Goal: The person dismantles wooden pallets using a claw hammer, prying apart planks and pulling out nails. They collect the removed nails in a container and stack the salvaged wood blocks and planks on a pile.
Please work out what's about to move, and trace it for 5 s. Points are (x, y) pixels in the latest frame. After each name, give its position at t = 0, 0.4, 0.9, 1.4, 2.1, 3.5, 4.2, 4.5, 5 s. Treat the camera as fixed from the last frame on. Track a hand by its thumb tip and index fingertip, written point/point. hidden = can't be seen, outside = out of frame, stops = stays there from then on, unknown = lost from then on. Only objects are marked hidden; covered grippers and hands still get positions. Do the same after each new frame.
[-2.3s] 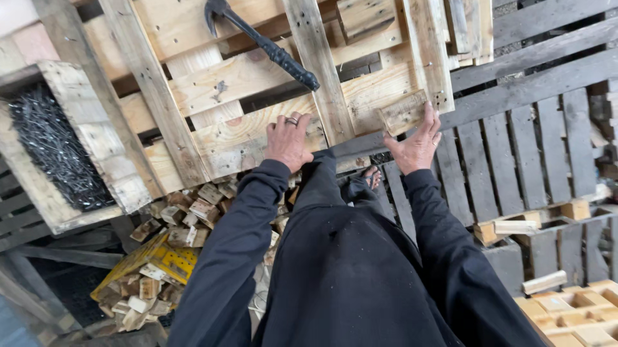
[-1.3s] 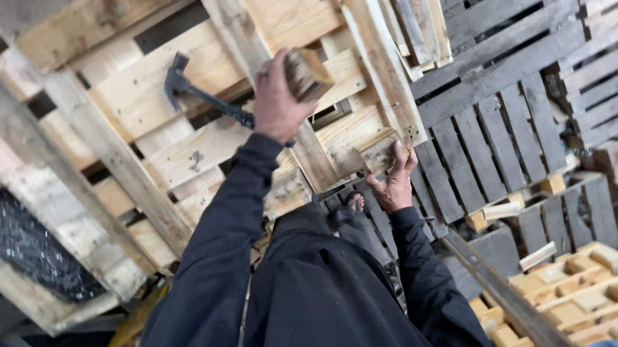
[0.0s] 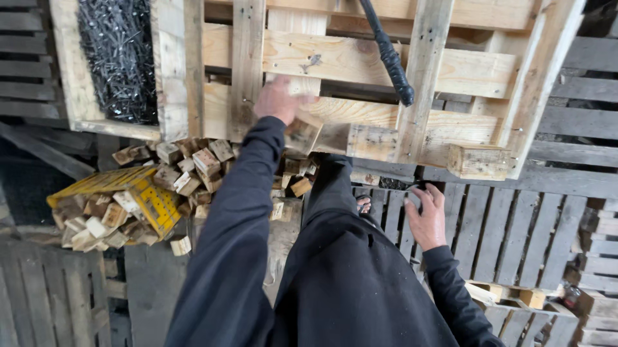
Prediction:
weathered grey-brown plank: hidden hidden hidden hidden hidden outside (367, 148) (363, 145) (364, 154)
light wood block: (478, 162) (478, 162) (478, 162) (474, 163) (476, 161) (471, 183) hidden hidden hidden
brownish wood block: (300, 133) (300, 129) (265, 133) (273, 136) (273, 136) hidden hidden hidden hidden
greyish wood block: (372, 143) (372, 143) (372, 143) (375, 148) (374, 146) (360, 168) hidden hidden hidden
left hand: (304, 93)/(283, 83) (291, 147)/(304, 105) (323, 173)/(318, 103) (364, 167)/(371, 128) (373, 168)/(379, 117) outside (378, 184)/(400, 125) (376, 182)/(394, 120) (454, 190)/(485, 139)
right hand: (407, 202)/(414, 188) (418, 203)/(422, 195) (442, 211)/(447, 200) (477, 185)/(474, 149) (471, 176)/(483, 137) (550, 85)/(534, 101) (514, 184)/(516, 170) (493, 178)/(495, 165) (452, 187)/(483, 148)

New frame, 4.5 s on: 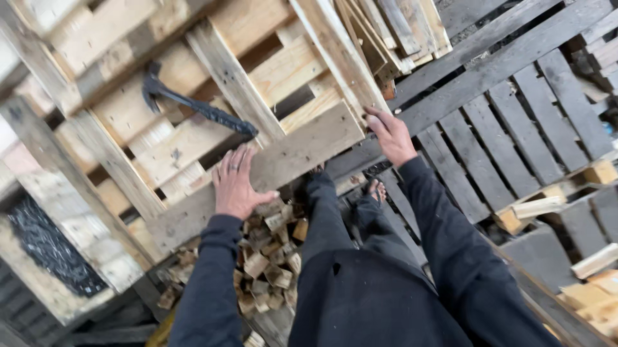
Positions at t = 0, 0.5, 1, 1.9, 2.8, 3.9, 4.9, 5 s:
weathered grey-brown plank: (256, 175) (256, 185) (254, 184) (254, 158) stops
left hand: (280, 198)/(249, 145) (350, 154)/(328, 101) (351, 158)/(335, 106) (307, 205)/(283, 195) (101, 254)/(94, 253) (74, 230)/(78, 237) (45, 260)/(42, 251) (46, 264)/(40, 258)
right hand: (369, 122)/(365, 109) (354, 151)/(344, 104) (356, 149)/(343, 110) (373, 182)/(374, 160) (246, 219)/(241, 215) (153, 247)/(153, 243) (45, 239)/(45, 237) (34, 240)/(35, 239)

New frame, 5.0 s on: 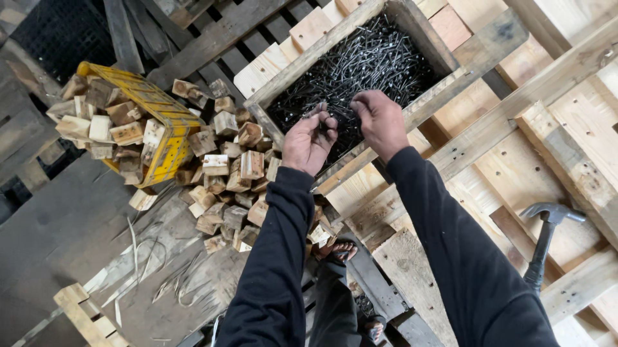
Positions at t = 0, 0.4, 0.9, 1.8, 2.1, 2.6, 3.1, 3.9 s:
handful of nails: (322, 123) (325, 124) (327, 124) (292, 131) (331, 166) (422, 254) outside outside
left hand: (315, 107)/(324, 102) (314, 84)/(326, 90) (286, 98)/(320, 105) (280, 109)/(288, 99) (321, 143)/(338, 141) (433, 236)/(445, 236) outside outside
right hand: (351, 100)/(351, 99) (352, 105)/(350, 107) (349, 122)/(352, 101) (381, 165)/(376, 160) (351, 191)/(356, 188) (477, 283)/(479, 269) outside outside

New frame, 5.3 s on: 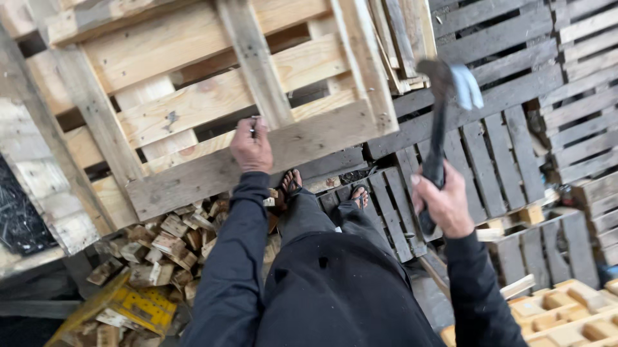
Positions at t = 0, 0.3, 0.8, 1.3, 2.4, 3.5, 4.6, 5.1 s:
claw hammer with black grip: (436, 145) (422, 213) (367, 201) (391, 184) (396, 174) (587, 212) (381, 172) (373, 178)
handful of nails: (255, 126) (332, 133) (331, 130) (338, 132) (346, 121) (320, 104) (330, 151) (268, 160)
left hand: (266, 118)/(263, 124) (346, 132)/(340, 128) (346, 126)/(340, 126) (352, 130)/(347, 127) (352, 120)/(356, 106) (326, 98)/(324, 95) (320, 128)/(326, 134) (244, 141)/(261, 148)
right hand: (412, 178)/(417, 174) (405, 241)/(409, 238) (366, 230)/(372, 228) (380, 206)/(378, 209) (395, 197)/(395, 205) (494, 224)/(479, 201) (380, 192)/(379, 199) (370, 193)/(371, 201)

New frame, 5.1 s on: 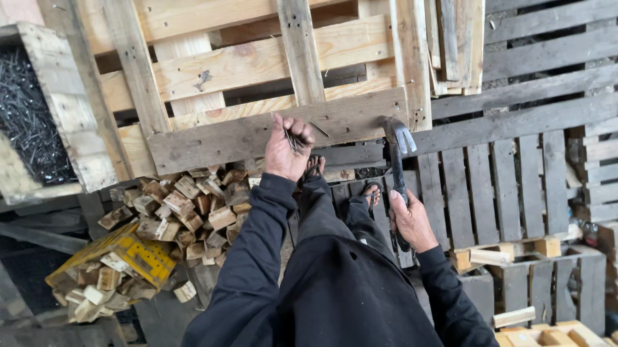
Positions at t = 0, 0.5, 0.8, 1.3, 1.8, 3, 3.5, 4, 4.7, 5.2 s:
claw hammer with black grip: (398, 178) (390, 180) (393, 180) (397, 180) (400, 188) (440, 209) (421, 184) (408, 165) (300, 80) (305, 62)
handful of nails: (295, 140) (317, 131) (328, 127) (357, 112) (359, 125) (333, 83) (335, 80) hidden hidden hidden
left hand: (274, 116)/(290, 126) (328, 130)/(311, 136) (337, 126)/(326, 127) (367, 114)/(366, 111) (377, 129)/(380, 125) (341, 75)/(339, 78) (344, 72)/(341, 75) (335, 52)/(335, 53) (162, 156)/(167, 155) (176, 161)/(170, 162)
right hand: (392, 193)/(391, 202) (382, 197)/(378, 207) (386, 198)/(379, 204) (388, 199)/(384, 204) (392, 214)/(388, 222) (430, 209)/(429, 213) (419, 201)/(416, 205) (410, 184)/(406, 194) (318, 109)/(333, 93) (321, 73)/(323, 53)

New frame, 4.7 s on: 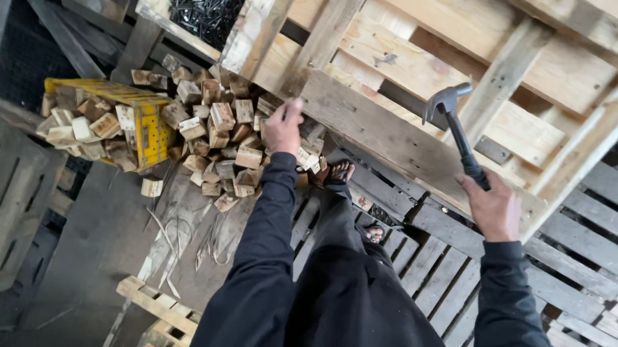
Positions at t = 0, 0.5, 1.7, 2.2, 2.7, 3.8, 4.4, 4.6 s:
claw hammer with black grip: (462, 143) (469, 129) (471, 136) (471, 136) (471, 136) (471, 136) (472, 124) (511, 146)
handful of nails: hidden hidden hidden hidden hidden (418, 195) (412, 154) (410, 154)
left hand: (297, 102)/(295, 102) (302, 115)/(291, 109) (382, 171)/(407, 127) (388, 176)/(410, 129) (401, 186)/(413, 136) (430, 202)/(432, 195) (425, 162)/(425, 157) (425, 163)/(424, 157)
right hand: (460, 178)/(476, 173) (476, 149)/(492, 136) (401, 176)/(405, 161) (398, 180)/(403, 162) (398, 187)/(413, 168) (447, 208)/(453, 211) (483, 150)/(496, 144) (500, 194)/(510, 191)

